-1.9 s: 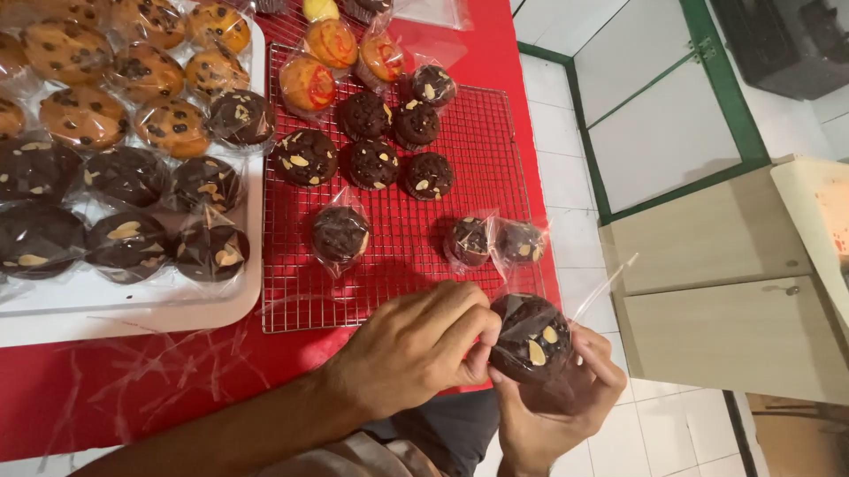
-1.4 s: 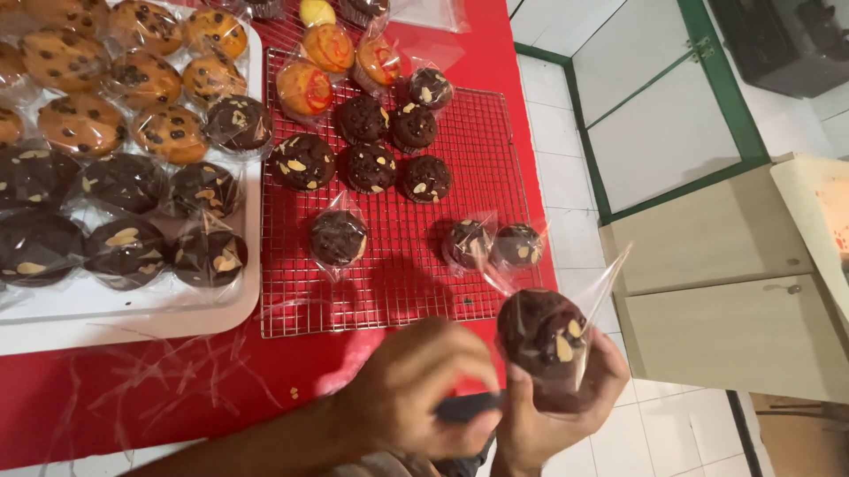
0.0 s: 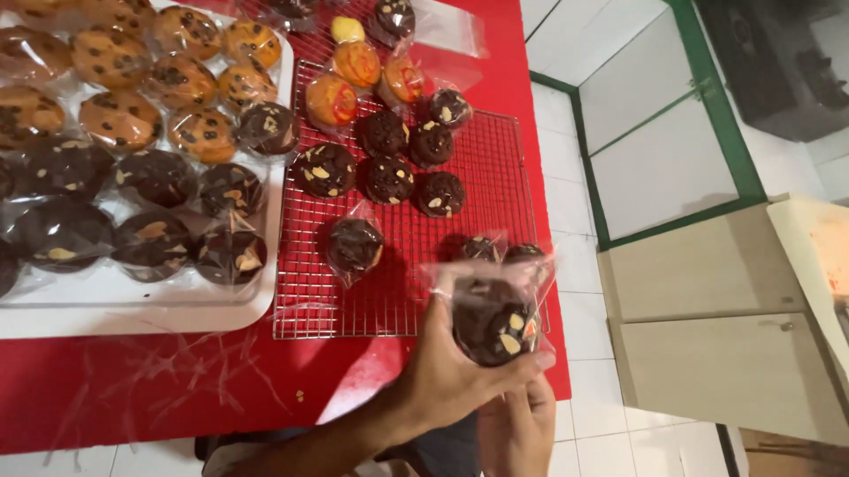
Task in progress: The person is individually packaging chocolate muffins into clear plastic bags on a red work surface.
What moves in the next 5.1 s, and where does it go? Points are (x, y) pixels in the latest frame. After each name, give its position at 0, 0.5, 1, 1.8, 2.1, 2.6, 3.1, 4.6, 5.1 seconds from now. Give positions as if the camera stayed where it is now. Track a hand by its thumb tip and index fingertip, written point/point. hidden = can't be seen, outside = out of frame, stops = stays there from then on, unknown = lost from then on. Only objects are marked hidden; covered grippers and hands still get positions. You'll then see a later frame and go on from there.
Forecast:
chocolate almond muffin in clear bag: (494, 319) (508, 332) (489, 341) (455, 299) (476, 312) (481, 320) (498, 319) (487, 317) (456, 308)
left hand: (550, 359)/(511, 277) (541, 407)/(509, 285) (530, 391)/(497, 288) (494, 342)/(469, 273) (506, 360)/(474, 272) (447, 355)/(420, 280) (450, 385)/(472, 366) (443, 405)/(422, 384) (290, 409)/(307, 391)
right hand: (509, 371)/(495, 346) (523, 379)/(498, 385) (515, 365)/(499, 318) (497, 393)/(477, 384) (534, 356)/(472, 305) (495, 351)/(468, 319) (510, 345)/(469, 326) (516, 331)/(453, 316) (464, 333)/(437, 301)

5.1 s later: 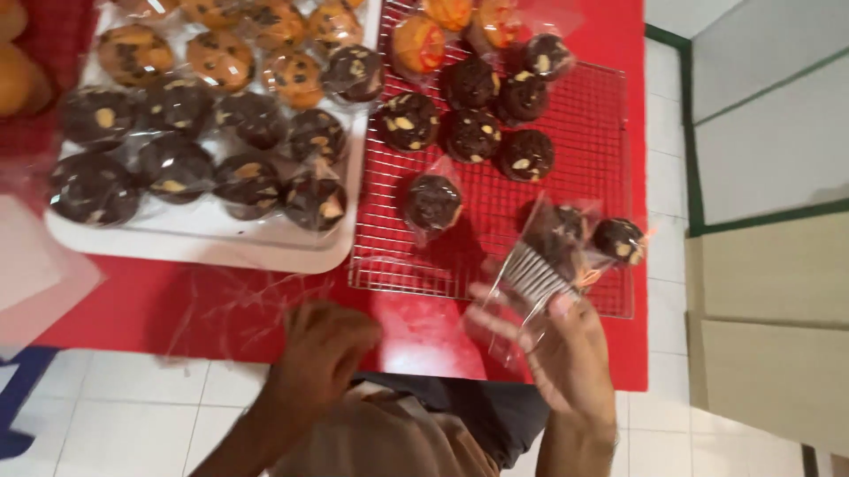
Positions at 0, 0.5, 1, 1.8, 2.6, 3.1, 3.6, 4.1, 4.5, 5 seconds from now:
chocolate almond muffin in clear bag: (545, 270) (430, 274) (454, 267) (472, 272) (472, 270) (475, 282) (495, 295) (504, 317) (497, 301) (491, 309)
left hand: (360, 350)/(377, 335) (326, 317)/(328, 296) (364, 350)/(338, 332) (371, 383)/(342, 287) (354, 327)/(373, 299) (443, 341)/(464, 330) (449, 359)/(463, 339) (461, 389)/(445, 383) (459, 340)/(466, 327) (463, 342)/(469, 344)
right hand: (555, 298)/(523, 261) (453, 300)/(409, 301) (478, 289)/(466, 314) (490, 289)/(450, 296) (491, 288)/(459, 310) (496, 306)/(454, 305) (525, 319)/(483, 310) (535, 346)/(485, 344) (518, 322)/(475, 318) (510, 333)/(479, 319)

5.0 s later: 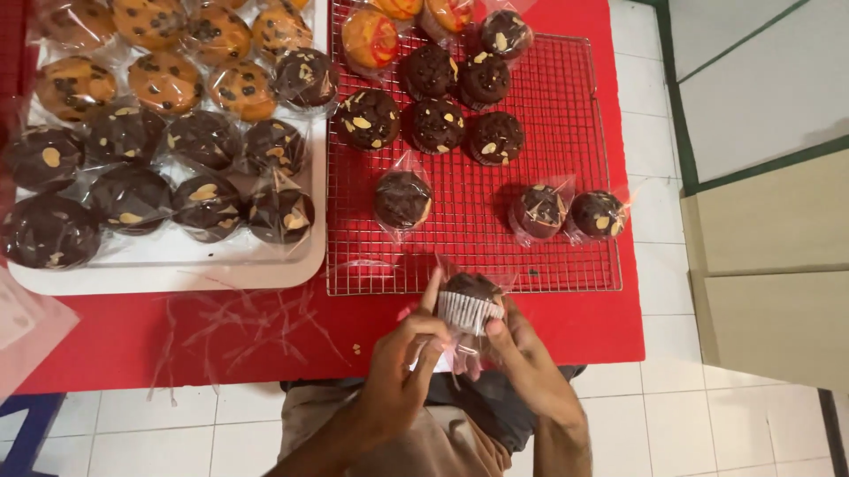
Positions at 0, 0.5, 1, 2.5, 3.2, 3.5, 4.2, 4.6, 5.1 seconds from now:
chocolate almond muffin in clear bag: (470, 303) (484, 278) (492, 272) (496, 281) (505, 294) (511, 302) (549, 334) (548, 339) (523, 327)
left hand: (442, 341)/(450, 342) (444, 299)/(451, 302) (445, 306)/(453, 306) (441, 312)/(446, 311) (450, 325)/(439, 325) (458, 325)/(444, 331) (485, 348)/(454, 336) (482, 355)/(483, 341) (515, 389)/(468, 313)
right hand: (491, 325)/(464, 314) (509, 305)/(522, 275) (522, 338)/(501, 315) (504, 342)/(503, 340) (529, 361)/(533, 367) (533, 356)/(527, 359) (555, 386)/(557, 396) (551, 392)/(565, 389) (505, 381)/(521, 306)

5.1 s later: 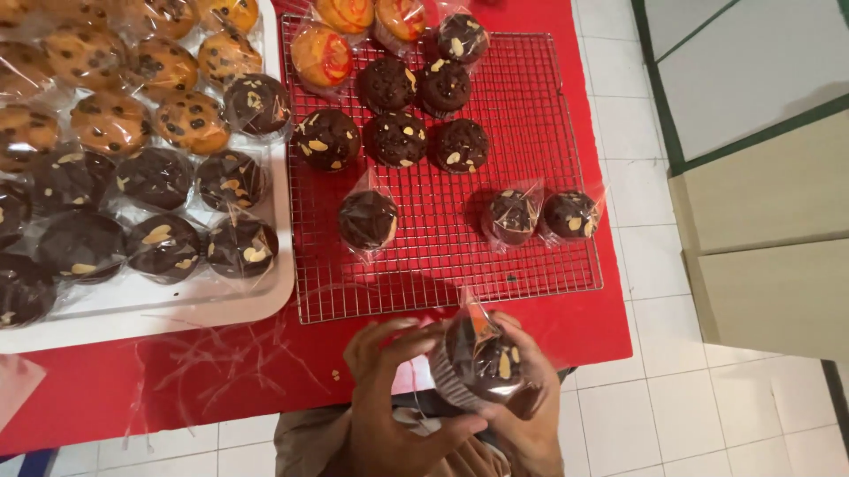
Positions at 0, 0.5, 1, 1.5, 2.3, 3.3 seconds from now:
chocolate almond muffin in clear bag: (480, 360) (481, 360) (592, 147) (550, 107) (552, 82) (552, 82)
left hand: (487, 416)/(433, 342) (484, 413)/(441, 316) (447, 391)/(439, 328) (433, 417)/(439, 399) (9, 419)/(7, 421) outside
right hand: (479, 407)/(494, 323) (469, 402)/(502, 335) (571, 194)/(606, 118) (540, 142)/(559, 93) (522, 343)/(489, 318) (385, 394)/(356, 367)

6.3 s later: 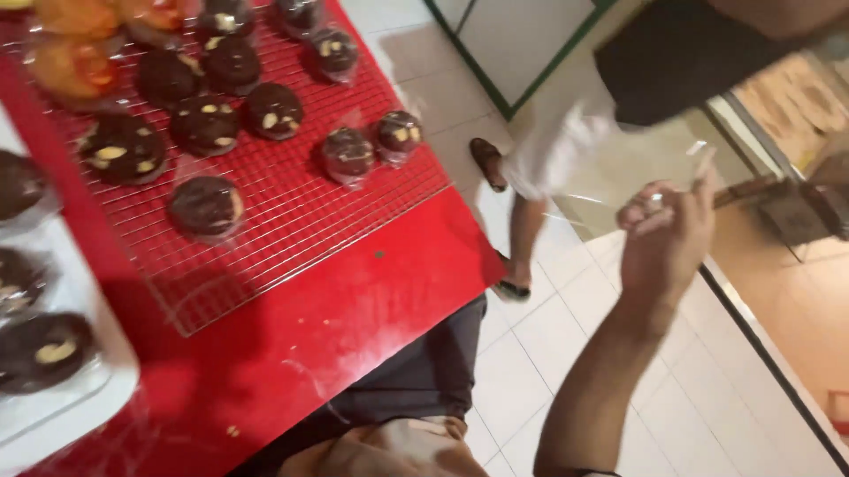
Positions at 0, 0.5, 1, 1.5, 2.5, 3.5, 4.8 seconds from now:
empty clear plastic bag: (670, 199) (649, 196) (418, 257) (376, 314) (346, 270) (334, 316) (275, 334)
right hand: (668, 192)/(711, 151) (653, 174)/(678, 146) (463, 274)/(471, 284) (384, 313)/(384, 313) (383, 283)/(382, 277) (344, 350)/(319, 334) (346, 315)/(309, 306)

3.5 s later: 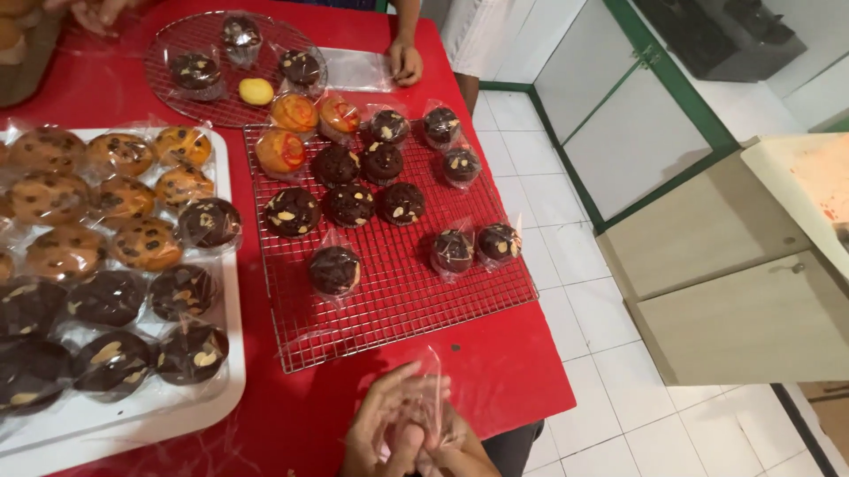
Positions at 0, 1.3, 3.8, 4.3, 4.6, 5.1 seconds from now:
empty clear plastic bag: (417, 401) (366, 399) (319, 414) (318, 414) (336, 397) (319, 401)
left hand: (418, 424)/(419, 364) (360, 431)/(359, 371) (332, 440)/(348, 397) (326, 448)/(333, 361) (325, 398)/(336, 363) (304, 375)/(330, 369)
right hand: (412, 434)/(392, 408) (420, 399)/(392, 380) unknown

